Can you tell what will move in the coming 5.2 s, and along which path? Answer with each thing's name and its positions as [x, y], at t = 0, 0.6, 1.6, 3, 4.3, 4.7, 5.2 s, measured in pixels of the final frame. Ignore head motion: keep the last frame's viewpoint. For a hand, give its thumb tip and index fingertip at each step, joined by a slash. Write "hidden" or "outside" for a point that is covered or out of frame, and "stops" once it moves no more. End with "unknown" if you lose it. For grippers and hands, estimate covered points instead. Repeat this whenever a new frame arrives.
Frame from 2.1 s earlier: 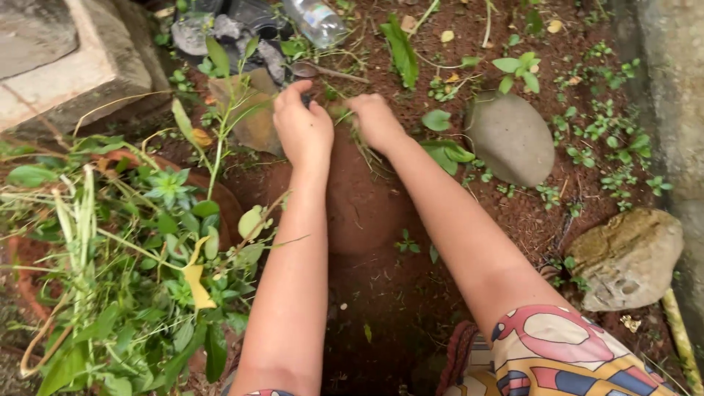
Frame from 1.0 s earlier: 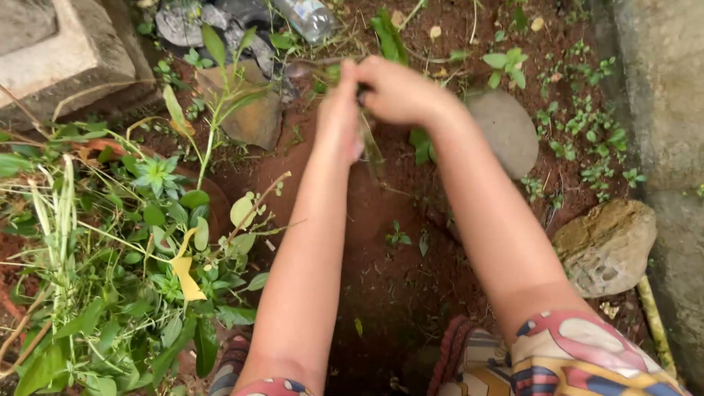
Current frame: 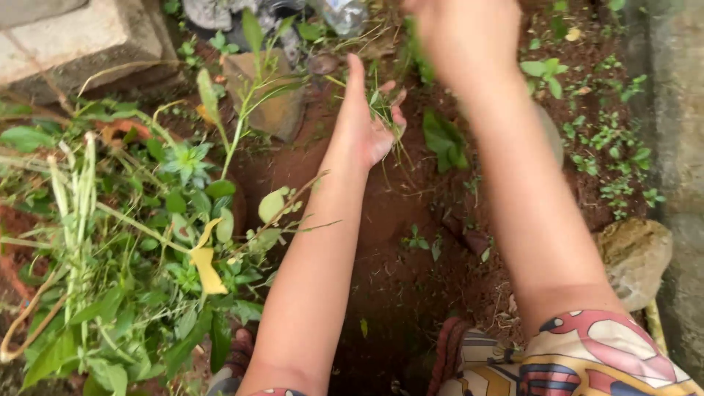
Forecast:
bunch of weeds with a broad leaf: [382, 108] [382, 152] [372, 105] [462, 174] [421, 154] [422, 155] [416, 151]
left hand: [350, 56]/[393, 81] [379, 115]/[396, 120] [356, 58]/[373, 80] [449, 113]/[480, 143] [408, 121]/[419, 135] [407, 119]/[420, 132] [403, 110]/[413, 127]
right hand: outside/[414, 1] [464, 147]/[454, 147] [460, 184]/[472, 190] [486, 136]/[492, 141] [482, 177]/[485, 174] [487, 183]/[491, 182] [485, 208]/[477, 212]

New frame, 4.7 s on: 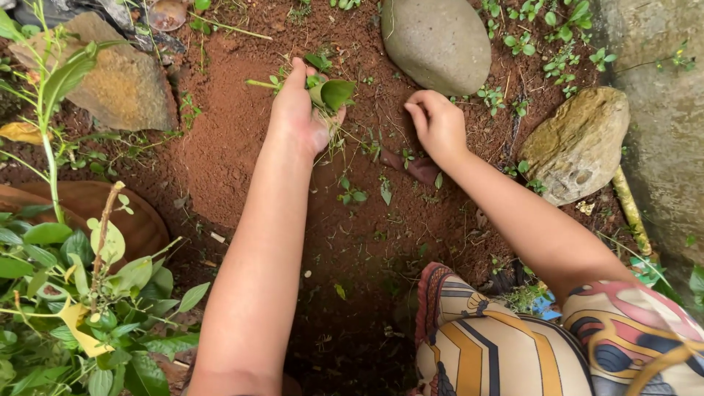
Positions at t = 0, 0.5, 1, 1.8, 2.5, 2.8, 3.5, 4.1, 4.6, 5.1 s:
bunch of weeds with a broad leaf: [327, 97] [316, 94] [343, 109] [354, 129] [372, 138] [385, 141] [363, 136] [325, 102] [311, 100] [355, 103]
left hand: [293, 60]/[314, 71] [282, 51]/[301, 67] [320, 59]/[346, 73] [346, 84]/[370, 97] [360, 100]/[373, 102] [376, 103]/[391, 107] [347, 96]/[360, 103] [299, 65]/[319, 70] [284, 64]/[298, 66] [333, 66]/[351, 68]
right hand: [408, 105]/[412, 102] [417, 132]/[411, 139] [386, 165]/[417, 169] [395, 135]/[404, 143] [483, 113]/[498, 90] [525, 89]/[520, 91] [548, 41]/[575, 2] [536, 64]/[541, 96] [583, 54]/[580, 68] [556, 60]/[553, 70]

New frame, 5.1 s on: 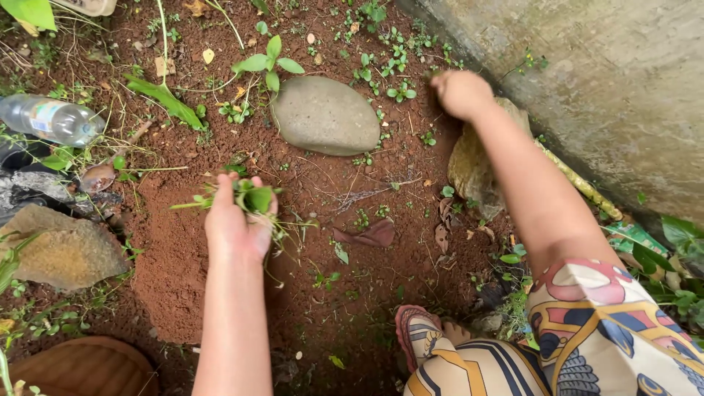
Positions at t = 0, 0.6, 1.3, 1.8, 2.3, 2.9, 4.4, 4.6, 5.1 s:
bunch of weeds with a broad leaf: [254, 200] [346, 205] [354, 190] [123, 269] outside hidden hidden hidden hidden
bunch of small weeds, twigs and dry leaf: hidden hidden hidden hidden hidden hidden [408, 45] [398, 43] [391, 64]
left hand: [220, 180]/[239, 174] [324, 167]/[339, 170] [344, 157]/[366, 159] [58, 182]/[95, 185] outside outside [343, 148]/[327, 89] stops
right hand: [438, 79]/[444, 85] [454, 91]/[457, 95] [361, 168]/[373, 171] [345, 160]/[336, 147] [191, 259]/[175, 250] outside [404, 36]/[401, 56] [382, 31]/[403, 57] [376, 68]/[395, 86]

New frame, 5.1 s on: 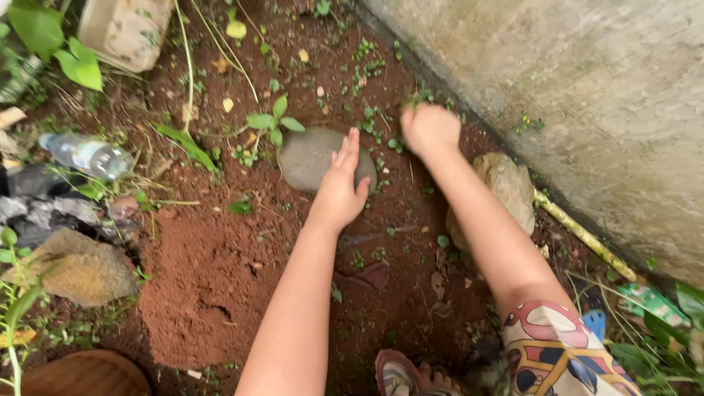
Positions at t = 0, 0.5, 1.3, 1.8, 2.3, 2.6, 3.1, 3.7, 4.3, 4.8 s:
bunch of small weeds, twigs and dry leaf: [416, 101] [382, 100] [357, 94] [323, 196] [328, 239] [331, 235] [335, 240] [367, 247] [355, 255] [352, 256]
left hand: [364, 176]/[352, 124] [368, 172]/[351, 120] [367, 176]/[352, 124] [297, 188]/[325, 170] [302, 217]/[320, 215] [305, 219]/[324, 217] [308, 219]/[327, 218] [337, 224]/[363, 216] [335, 227]/[355, 224] [332, 226]/[353, 224]
right hand: [401, 104]/[418, 120] [366, 97]/[387, 118] [359, 95]/[366, 105] [336, 197]/[342, 176] [418, 129]/[423, 132] [410, 161]/[395, 145] [432, 159]/[444, 155] [384, 250]/[374, 227] [509, 133]/[498, 132] [509, 151]/[510, 150]

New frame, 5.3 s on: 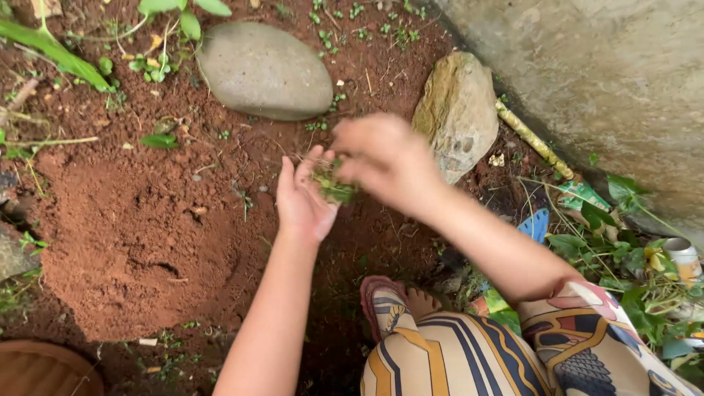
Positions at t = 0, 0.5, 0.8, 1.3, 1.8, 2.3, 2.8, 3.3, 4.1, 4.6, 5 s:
bunch of small weeds, twigs and dry leaf: [332, 183] [282, 193] [288, 194] [297, 196] [300, 196] [285, 188] [302, 196] [304, 197] [308, 191] outside outside
left hand: [282, 159]/[322, 150] [237, 160]/[275, 160] [267, 161]/[291, 162] [262, 160]/[282, 164] [267, 160]/[286, 165] [267, 175]/[301, 176] [260, 165]/[284, 174] [266, 163]/[292, 169] [278, 153]/[310, 154] outside outside
right hand: [351, 165]/[345, 137] [366, 145]/[366, 149] [310, 203]/[302, 182] [433, 121]/[420, 125] [427, 181]/[427, 172] [306, 212]/[300, 194] [411, 157]/[407, 156] [441, 181]/[430, 162] [331, 174]/[320, 168] [252, 187]/[245, 183] [208, 141]/[193, 134]

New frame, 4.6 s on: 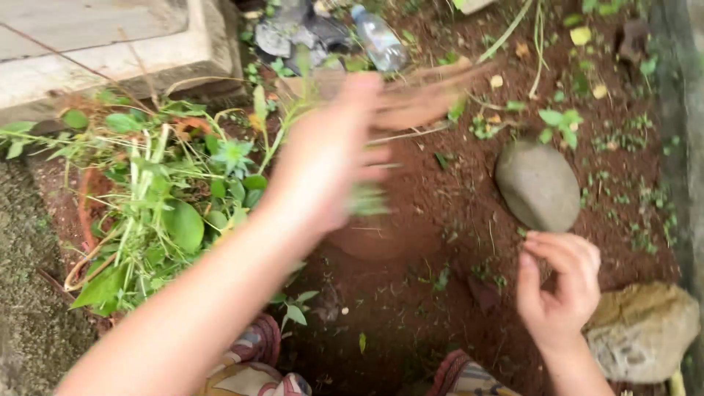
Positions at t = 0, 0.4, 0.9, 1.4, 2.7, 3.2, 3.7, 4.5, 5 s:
bunch of small weeds, twigs and dry leaf: [368, 176] [163, 248] [148, 251] [115, 256] [115, 256] hidden hidden hidden hidden
long green leaf: [440, 100] [440, 100] [428, 83] [484, 94] [507, 322] hidden hidden hidden hidden
left hand: [364, 90]/[367, 115] [171, 267]/[106, 260] [218, 246]/[168, 217] [294, 230]/[271, 199] [524, 294]/[522, 275] unknown
right hand: [525, 252]/[531, 247] [507, 199]/[507, 190] [437, 87]/[454, 75] [519, 64]/[517, 60] unknown

